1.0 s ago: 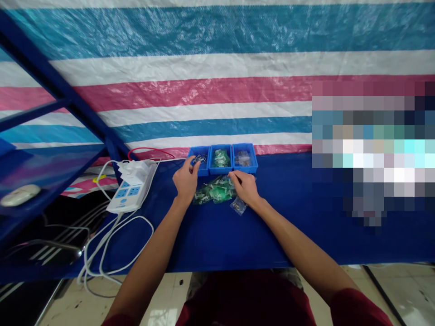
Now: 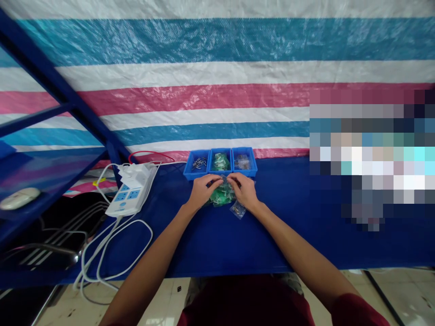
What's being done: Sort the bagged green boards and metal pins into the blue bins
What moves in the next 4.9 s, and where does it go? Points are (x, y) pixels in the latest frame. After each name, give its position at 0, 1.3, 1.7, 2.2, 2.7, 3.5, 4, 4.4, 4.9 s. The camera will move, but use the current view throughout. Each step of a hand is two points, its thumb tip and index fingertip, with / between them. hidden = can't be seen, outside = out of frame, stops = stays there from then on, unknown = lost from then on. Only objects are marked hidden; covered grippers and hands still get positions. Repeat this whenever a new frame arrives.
small clear bag of parts: (225, 182) (225, 180) (223, 181) (243, 167) (242, 162) (242, 162) hidden hidden hidden
small bunch of metal pins: hidden hidden hidden hidden hidden (221, 180) (222, 180) (222, 181) (210, 177)
left hand: (223, 181)/(222, 181) (223, 181)/(221, 178) (220, 178)/(215, 174) (215, 176)/(214, 179) (216, 186)/(213, 187) (218, 179)/(221, 180) (222, 181)/(221, 182) (220, 180)/(220, 188) (210, 178)/(210, 175)
right hand: (230, 179)/(226, 179) (230, 179)/(224, 179) (231, 182)/(223, 172) (241, 167)/(243, 161) (236, 175)/(232, 174) (226, 181)/(223, 180) stops

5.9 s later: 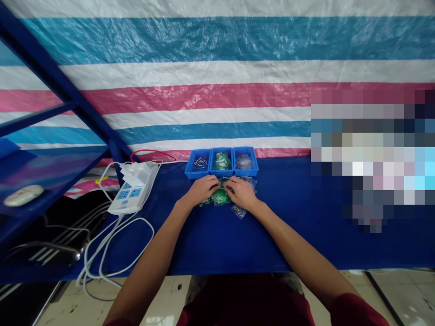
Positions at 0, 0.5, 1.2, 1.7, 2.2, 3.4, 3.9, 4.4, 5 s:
small bunch of metal pins: (220, 184) (220, 184) (221, 183) (224, 181) (223, 178) (222, 179) (224, 181) (224, 179) (202, 164)
left hand: (219, 187)/(219, 189) (218, 186)/(220, 189) (218, 183)/(219, 186) (222, 182)/(218, 186) (217, 177)/(217, 179) (219, 181)/(221, 181) (223, 182)/(221, 183) (222, 181)/(223, 180) (202, 166)/(203, 161)
right hand: (227, 188)/(225, 189) (228, 187)/(225, 188) (225, 187)/(224, 185) (227, 181)/(225, 183) (227, 180)/(226, 186) (227, 181)/(224, 179) (228, 181)/(227, 185) (229, 180)/(227, 184) (231, 179)/(228, 178)

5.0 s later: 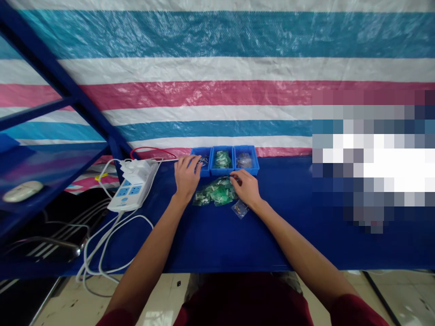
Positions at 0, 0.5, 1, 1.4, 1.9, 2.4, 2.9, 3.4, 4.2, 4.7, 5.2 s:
bagged green circuit board: (224, 183) (224, 183) (223, 179) (224, 176) (225, 174) (222, 176) (221, 177) (219, 174) (220, 161) (223, 159) (223, 159)
bagged green circuit board: (202, 197) (202, 197) (202, 197) (202, 197) (202, 197) (202, 197) (202, 197) (202, 197) (202, 197) (205, 196) (223, 173)
left hand: (202, 164)/(203, 159) (219, 185)/(221, 185) (220, 177)/(221, 174) (223, 179)/(223, 170) (222, 178)/(223, 178) (223, 178)/(219, 182) (217, 171)/(216, 182) (223, 179)/(220, 174) (221, 164)/(214, 170) (205, 204)/(206, 191) (217, 174)/(223, 168)
right hand: (232, 178)/(229, 176) (233, 179)/(230, 179) (226, 180)/(226, 181) (228, 177)/(237, 188) (234, 174)/(232, 177) (233, 177)/(229, 174) (231, 178)/(227, 179) (233, 177)/(226, 172) (235, 174)/(232, 178) (234, 175)/(231, 178) (238, 172)/(233, 169)

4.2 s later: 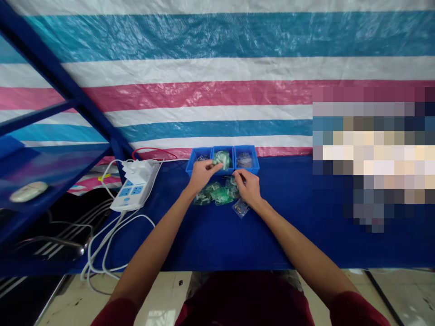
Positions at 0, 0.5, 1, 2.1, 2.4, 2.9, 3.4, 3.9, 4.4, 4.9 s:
bagged green circuit board: (203, 197) (207, 195) (224, 172) (227, 175) (226, 178) (226, 176) (227, 176) (225, 176) (220, 155) (224, 160)
left hand: (223, 164)/(215, 170) (207, 204)/(208, 191) (219, 174)/(224, 168) (226, 175)/(224, 182) (224, 173)/(220, 183) (225, 176)/(221, 172) (226, 178)/(223, 175) (223, 176)/(224, 175) (219, 155)/(216, 149) (223, 183)/(223, 181)
right hand: (237, 174)/(233, 178) (235, 174)/(232, 178) (239, 172)/(234, 169) (236, 176)/(231, 170) (234, 177)/(227, 174) (236, 178)/(228, 170) (233, 176)/(231, 173) (232, 177)/(229, 178) (242, 170)/(237, 170) (245, 177)/(242, 177)

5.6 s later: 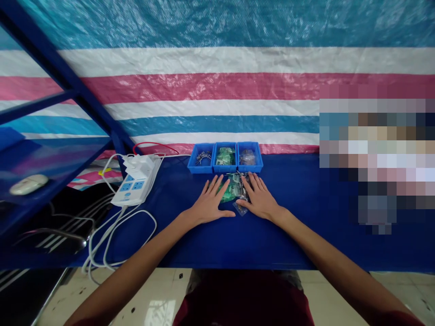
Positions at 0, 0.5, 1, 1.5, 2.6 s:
small clear bag of parts: (241, 207) (233, 204) stops
right hand: (236, 200)/(241, 177) (228, 193)/(237, 176) (243, 179)/(242, 176) (244, 178)/(242, 176) (235, 176)/(235, 177)

